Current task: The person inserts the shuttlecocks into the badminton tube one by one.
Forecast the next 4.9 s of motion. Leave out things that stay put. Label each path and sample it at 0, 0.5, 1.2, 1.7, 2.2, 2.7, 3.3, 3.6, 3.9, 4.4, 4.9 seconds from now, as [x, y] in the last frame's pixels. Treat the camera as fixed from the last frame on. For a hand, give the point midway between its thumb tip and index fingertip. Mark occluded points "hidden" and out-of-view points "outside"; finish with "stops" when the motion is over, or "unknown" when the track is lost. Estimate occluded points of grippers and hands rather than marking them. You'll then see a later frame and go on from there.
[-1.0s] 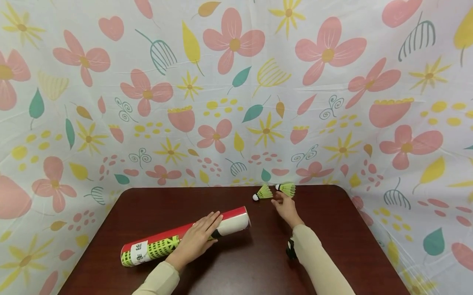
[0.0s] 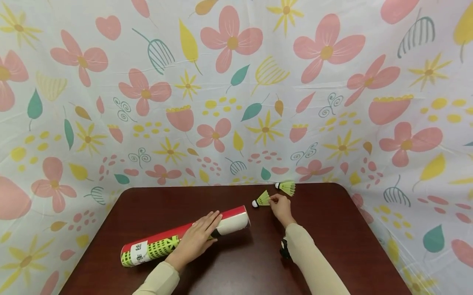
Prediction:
yellow shuttlecock: [262, 200] [262, 201] [259, 204] [255, 209] [248, 211] [248, 212] hidden hidden hidden hidden hidden
right hand: [277, 200] [277, 201] [276, 205] [271, 212] [260, 216] [259, 215] [254, 218] [255, 218] [264, 209] [286, 191] [296, 190]

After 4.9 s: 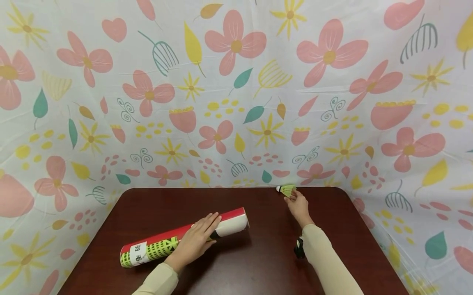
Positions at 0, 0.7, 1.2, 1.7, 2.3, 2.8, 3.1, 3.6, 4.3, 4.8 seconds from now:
yellow shuttlecock: [287, 190] [284, 193] [279, 200] [275, 203] [267, 206] [260, 211] [255, 212] [252, 214] hidden hidden
right hand: [297, 193] [297, 195] [294, 200] [290, 203] [284, 209] [275, 214] [269, 216] [262, 218] [258, 222] [263, 220]

